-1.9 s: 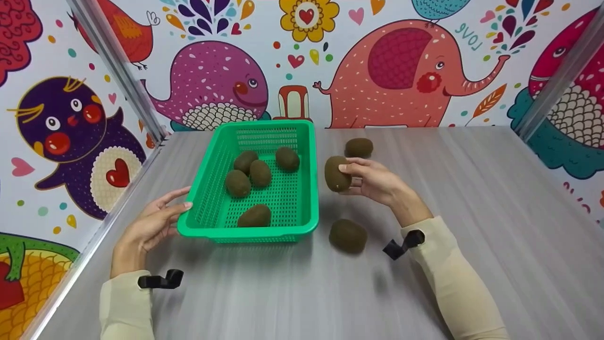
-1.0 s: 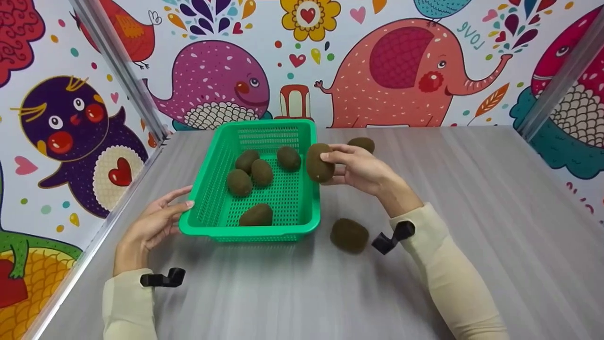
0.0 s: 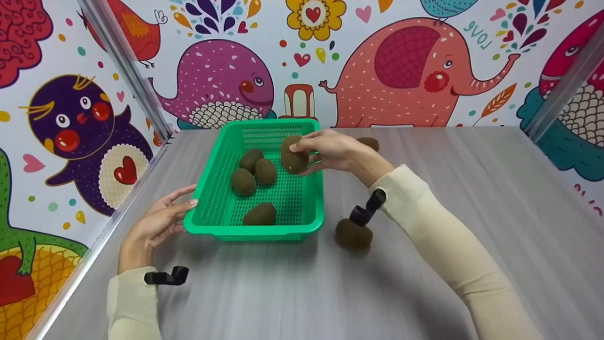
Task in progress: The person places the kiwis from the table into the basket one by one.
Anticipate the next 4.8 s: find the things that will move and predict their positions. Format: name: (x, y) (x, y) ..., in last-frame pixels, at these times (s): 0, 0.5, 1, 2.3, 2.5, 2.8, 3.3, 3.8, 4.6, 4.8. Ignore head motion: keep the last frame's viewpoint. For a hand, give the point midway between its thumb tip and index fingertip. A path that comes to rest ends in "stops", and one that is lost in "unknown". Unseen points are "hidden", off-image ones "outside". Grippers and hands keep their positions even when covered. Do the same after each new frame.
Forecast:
brown kiwi: (294, 155) (268, 164) (258, 171) (252, 189) (250, 188) (249, 190) (234, 215) stops
right hand: (289, 152) (267, 159) (256, 167) (250, 183) (247, 183) (246, 184) (253, 182) (271, 160) (325, 133) (340, 131)

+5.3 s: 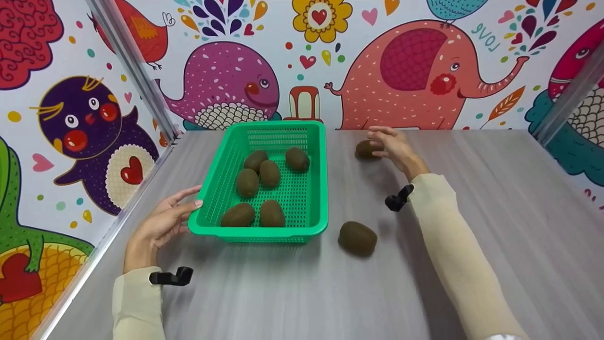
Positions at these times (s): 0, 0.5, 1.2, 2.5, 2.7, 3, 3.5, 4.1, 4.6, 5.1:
brown kiwi: (368, 150) (368, 150) (369, 150) (369, 152) (370, 146) (367, 145) (356, 138) (336, 126) (312, 131) (287, 156)
right hand: (370, 135) (379, 136) (377, 147) (375, 151) (375, 146) (373, 141) (364, 132) (343, 118) (318, 122) (286, 147)

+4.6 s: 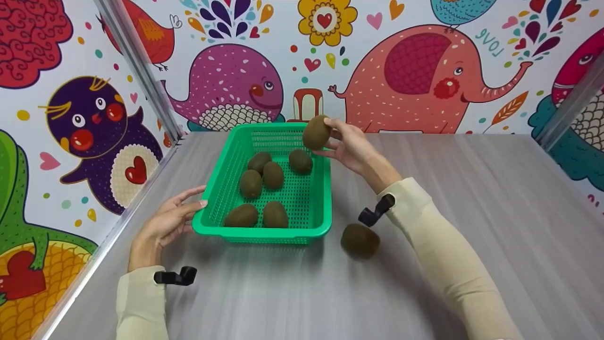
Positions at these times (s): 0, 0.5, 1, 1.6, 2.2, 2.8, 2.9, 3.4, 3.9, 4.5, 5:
brown kiwi: (317, 133) (292, 158) (284, 176) (283, 189) (303, 182) stops
right hand: (322, 124) (291, 149) (280, 169) (281, 182) (288, 172) (315, 167) (323, 167) (341, 186) (351, 206) (355, 223) (354, 234)

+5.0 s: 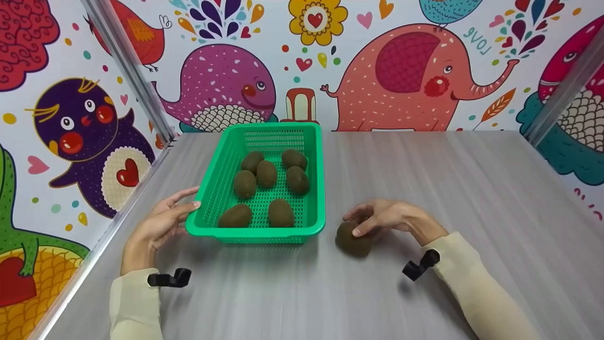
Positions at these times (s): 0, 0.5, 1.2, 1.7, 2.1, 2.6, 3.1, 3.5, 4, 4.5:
brown kiwi: (354, 238) (354, 233) (350, 212) (345, 204) (342, 192) (324, 182) (308, 174) (294, 174) (274, 178) (271, 184)
right hand: (348, 232) (348, 227) (346, 208) (344, 199) (340, 186) (321, 177) (308, 170) (293, 168) (275, 172) (267, 182)

